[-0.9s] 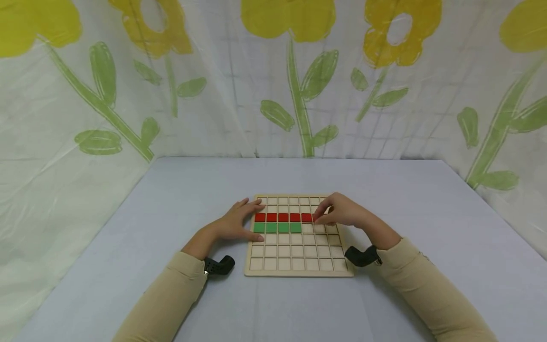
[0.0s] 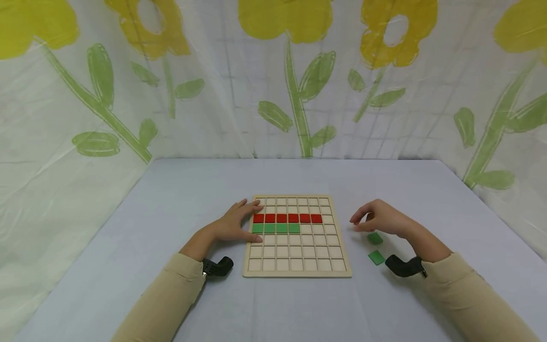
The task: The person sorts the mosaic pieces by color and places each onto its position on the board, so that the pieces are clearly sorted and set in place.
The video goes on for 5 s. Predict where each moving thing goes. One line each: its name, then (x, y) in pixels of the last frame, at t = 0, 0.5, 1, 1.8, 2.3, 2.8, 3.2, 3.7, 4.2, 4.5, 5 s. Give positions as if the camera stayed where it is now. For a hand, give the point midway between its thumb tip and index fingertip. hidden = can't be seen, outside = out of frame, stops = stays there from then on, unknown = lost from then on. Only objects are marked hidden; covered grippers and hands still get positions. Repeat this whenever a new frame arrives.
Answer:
green square mosaic tile: (374, 238) (374, 238) (375, 237) (377, 238) (366, 230) (341, 227) (329, 227) (311, 228) (306, 228) stops
right hand: (349, 226) (364, 232) (372, 236) (375, 236) (363, 226) (339, 223) (325, 223) (308, 224) (304, 224) stops

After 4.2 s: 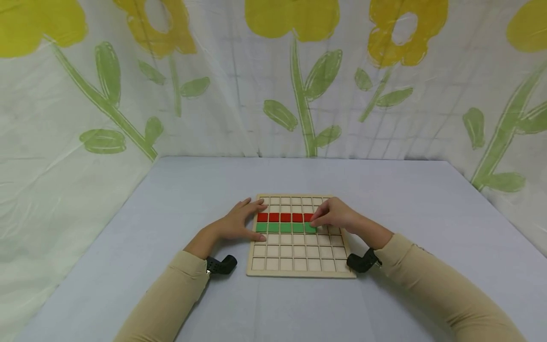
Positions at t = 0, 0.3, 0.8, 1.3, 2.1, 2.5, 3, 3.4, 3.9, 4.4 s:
right hand: (308, 224) (307, 225) (308, 226) (325, 230) (358, 242) (368, 249) (375, 257) (377, 260) (378, 249) unknown

